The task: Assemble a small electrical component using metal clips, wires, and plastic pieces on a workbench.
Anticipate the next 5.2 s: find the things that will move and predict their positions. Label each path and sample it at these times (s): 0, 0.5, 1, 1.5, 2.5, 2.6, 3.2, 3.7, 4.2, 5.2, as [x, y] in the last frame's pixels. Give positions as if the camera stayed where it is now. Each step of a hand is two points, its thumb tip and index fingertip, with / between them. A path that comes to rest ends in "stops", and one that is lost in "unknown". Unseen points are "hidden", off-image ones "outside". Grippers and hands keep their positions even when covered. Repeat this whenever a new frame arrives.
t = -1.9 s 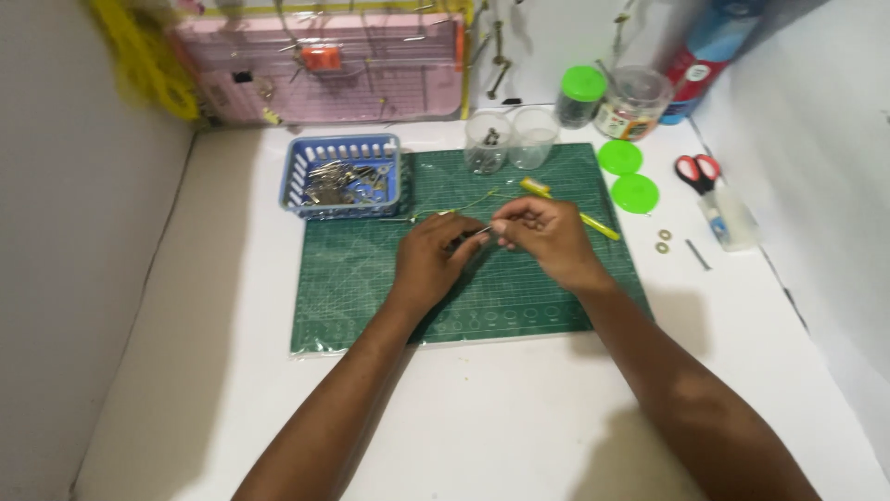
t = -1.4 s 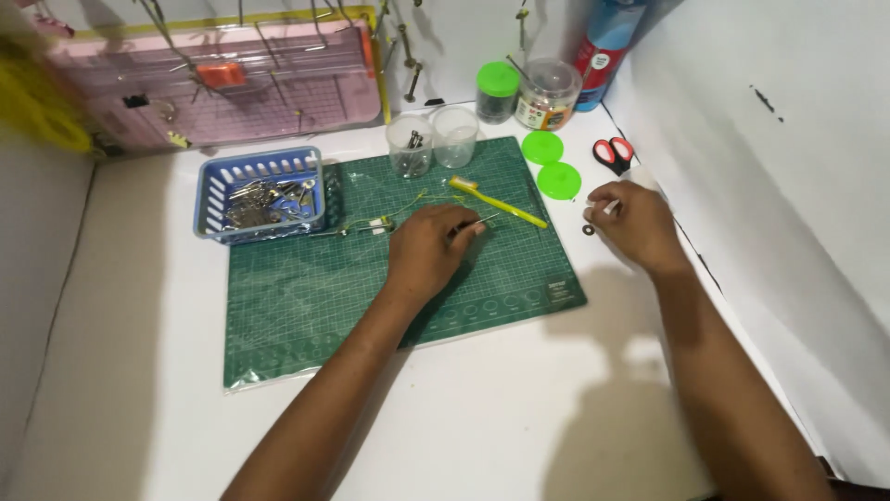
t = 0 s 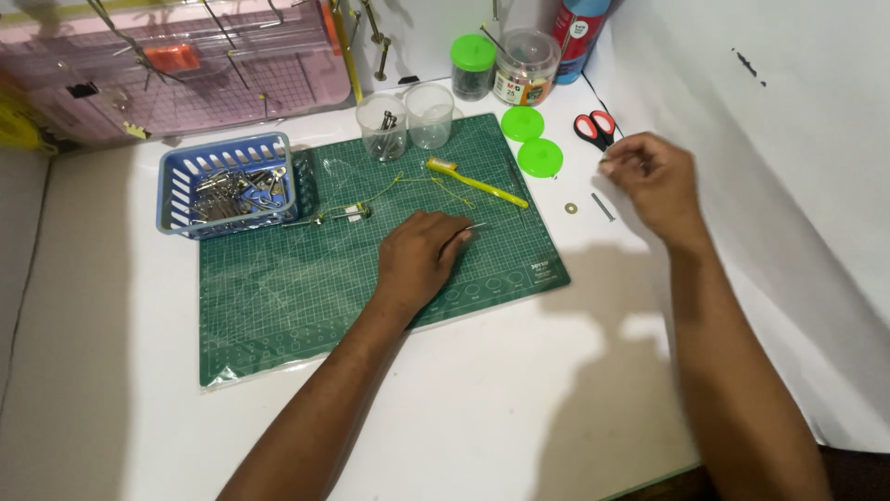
long silver bolt: [474, 227] [393, 187] [365, 166] [366, 163] [395, 187] [394, 185] [398, 186] [395, 180] [392, 180] [385, 178]
brass washer: [604, 164] [531, 215] [409, 207] stops
left hand: [470, 235]/[469, 226] [390, 191]/[389, 176] [363, 174]/[361, 164] [358, 177]/[357, 163] [389, 194]/[389, 184] [390, 193]/[392, 182] [392, 198]/[394, 187] [389, 197]/[392, 169] [386, 194]/[387, 175] [379, 190]/[383, 170]
right hand: [599, 170]/[604, 165] [533, 214]/[534, 203] [409, 205]/[408, 199] [406, 185]/[402, 166] [413, 189]/[413, 180] [413, 190]/[412, 181] [411, 190]/[411, 183] [409, 188]/[401, 175] [408, 189]/[402, 176] [415, 216]/[417, 204]

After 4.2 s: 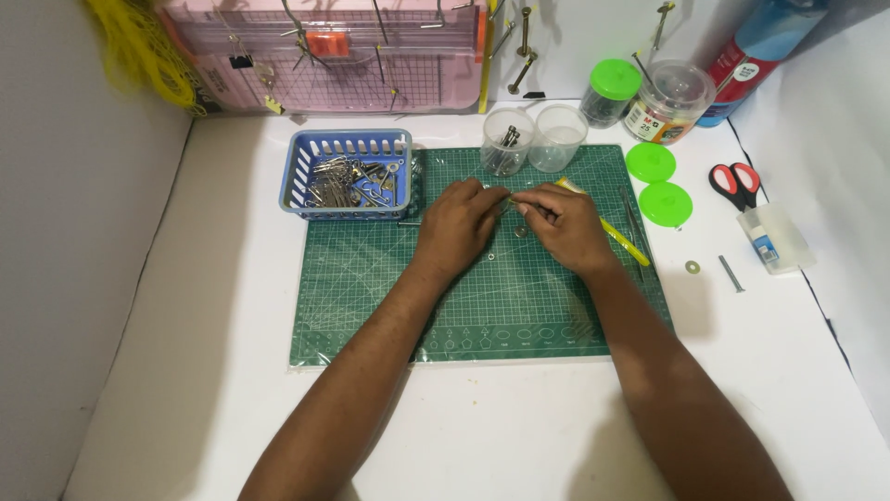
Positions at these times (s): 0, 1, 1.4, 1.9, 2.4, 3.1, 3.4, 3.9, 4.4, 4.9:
brass washer: [521, 231] [521, 232] [526, 233] [527, 236] [540, 195] [517, 194] [517, 194] [496, 189] [499, 193] [506, 190]
small silver nut: [491, 255] [491, 255] [491, 255] [491, 255] [491, 255] [491, 255] [491, 255] [491, 255] [517, 246] [544, 183]
right hand: [519, 208]/[514, 194] [520, 237]/[523, 226] [524, 237]/[532, 228] [525, 239]/[534, 230] [544, 202]/[543, 188] [525, 194]/[517, 186] [527, 193]/[519, 184] [493, 263]/[490, 248] [516, 247]/[521, 237] [545, 189]/[546, 181]

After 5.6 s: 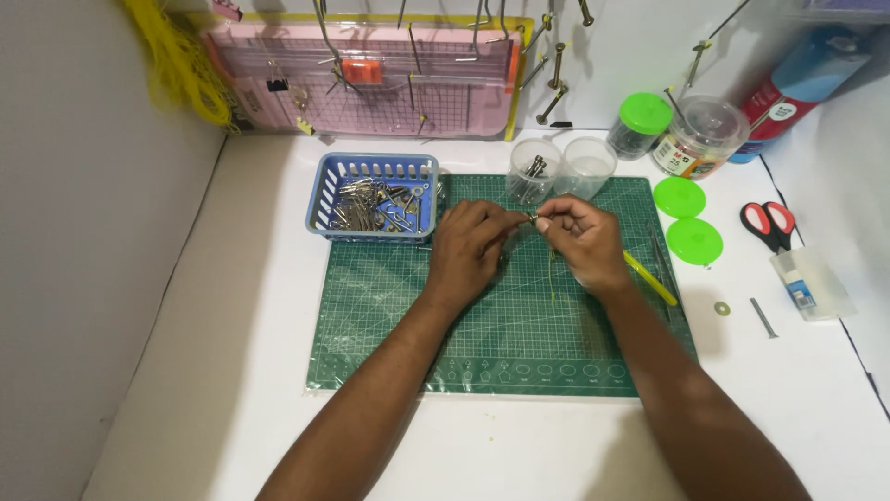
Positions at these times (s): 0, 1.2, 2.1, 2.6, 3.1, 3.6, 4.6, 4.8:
yellow string with bolts attached: [542, 238] [549, 245] [551, 248] [554, 255] [552, 249] stops
right hand: [539, 226]/[538, 216] [543, 226]/[541, 217] [545, 222]/[542, 223] [552, 212]/[549, 242] [545, 234]/[540, 218] [578, 206]/[548, 223] [585, 199]/[547, 215] [585, 199]/[548, 221]

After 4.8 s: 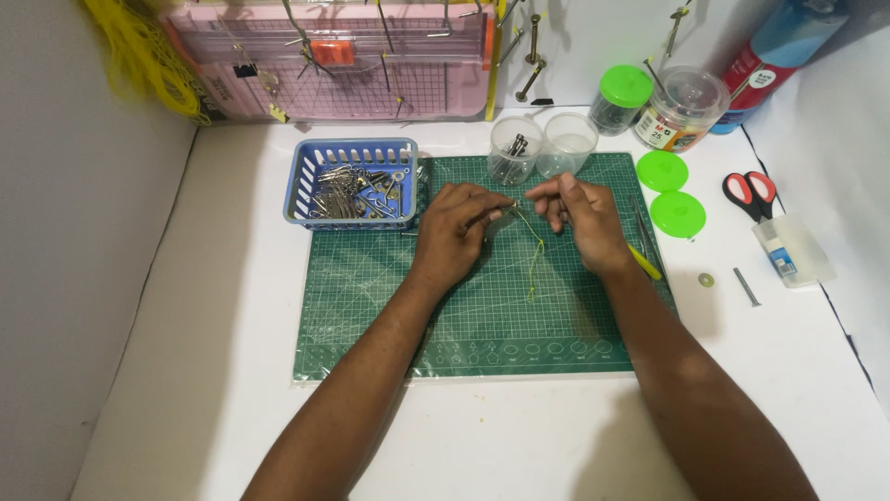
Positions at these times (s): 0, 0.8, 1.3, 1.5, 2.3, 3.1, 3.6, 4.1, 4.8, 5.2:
long silver bolt: [510, 205] [511, 205] [505, 208] [506, 213] [526, 237] stops
brass washer: [513, 205] [514, 204] [509, 206] [511, 210] [539, 228] stops
small silver nut: [517, 203] [519, 202] [514, 204] [515, 209] [542, 227] stops
yellow toothbrush: [631, 250] [631, 250] [628, 238] [626, 235] [622, 219] [635, 249] [638, 257] [650, 260] [658, 270] [658, 270]
left hand: [497, 213]/[510, 200] [493, 213]/[509, 199] [493, 215]/[504, 200] [499, 219]/[506, 204] [461, 196]/[474, 173] [459, 224]/[481, 191] [412, 260]/[423, 222] [412, 254]/[422, 240] [482, 255]/[486, 235] [471, 252]/[480, 241]
right hand: [567, 176]/[531, 200] [527, 211]/[524, 195] [525, 230]/[520, 216] [537, 219]/[534, 221] [552, 232]/[571, 242] [559, 231]/[572, 243] [569, 229]/[578, 241] [577, 230]/[590, 247] [580, 228]/[595, 245] [584, 227]/[596, 243]

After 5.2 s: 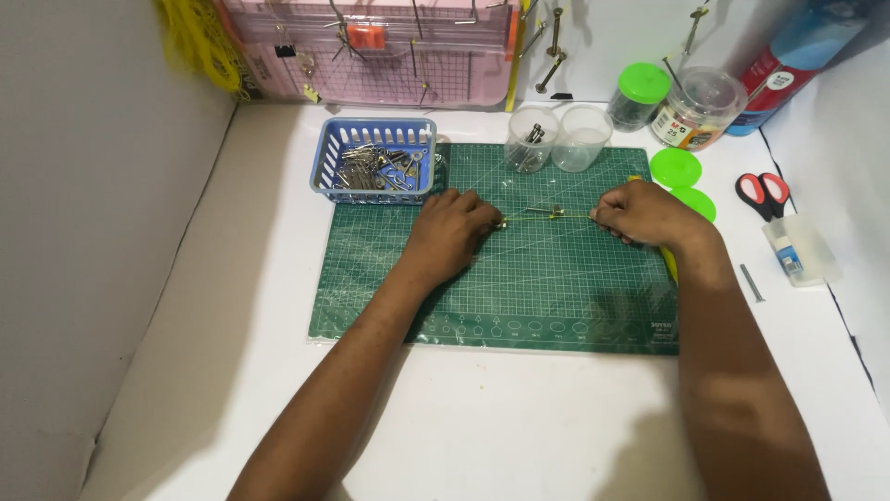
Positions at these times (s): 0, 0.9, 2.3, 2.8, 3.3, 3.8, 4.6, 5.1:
long silver bolt: [544, 210] [544, 210] [544, 210] [548, 215] [548, 208] [546, 203] [513, 214] [513, 214]
brass washer: [558, 210] [558, 210] [558, 210] [551, 213] [551, 209] [551, 205] [530, 213] [530, 213]
small silver nut: [560, 210] [560, 210] [560, 210] [555, 213] hidden hidden [533, 213] [533, 213]
left hand: [484, 230]/[493, 220] [540, 209]/[544, 210] [482, 226]/[480, 211] [533, 217]/[535, 205] [532, 209]/[530, 204] [529, 209]/[543, 202] [437, 239]/[464, 210] [447, 223]/[456, 205]

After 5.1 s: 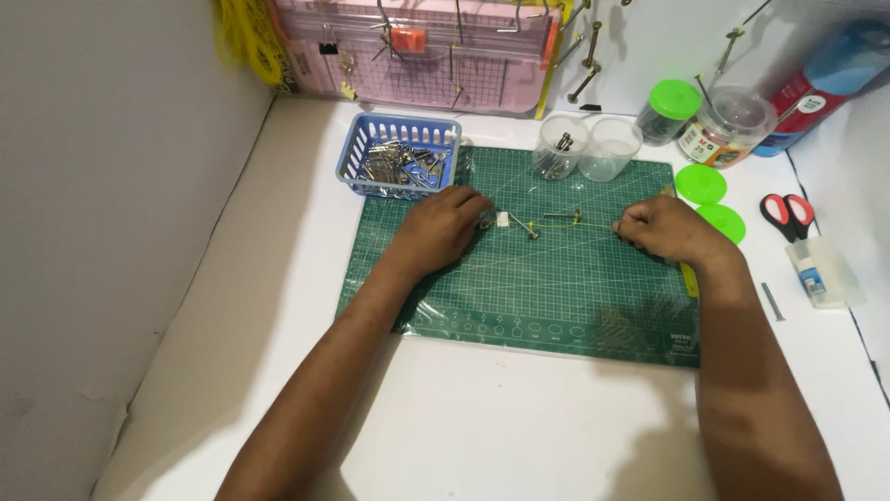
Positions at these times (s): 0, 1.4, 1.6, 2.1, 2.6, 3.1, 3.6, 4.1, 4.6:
yellow string with bolts attached: [573, 223] [548, 224] [551, 224] [556, 223] [556, 221] [559, 223] [566, 228] [580, 233] [580, 233]
left hand: [476, 223]/[487, 206] [437, 225]/[446, 218] [440, 228]/[450, 221] [490, 233]/[495, 216] [508, 237]/[507, 228] [502, 234]/[502, 229] [505, 243]/[503, 229] [498, 235]/[512, 216] [653, 294]/[682, 275]
right hand: [620, 230]/[633, 244] [593, 227]/[616, 237] [598, 226]/[623, 239] [598, 225]/[625, 238] [596, 225]/[623, 239] [602, 226]/[630, 243] [670, 230]/[659, 230] [739, 243]/[739, 240] [764, 317]/[766, 297]

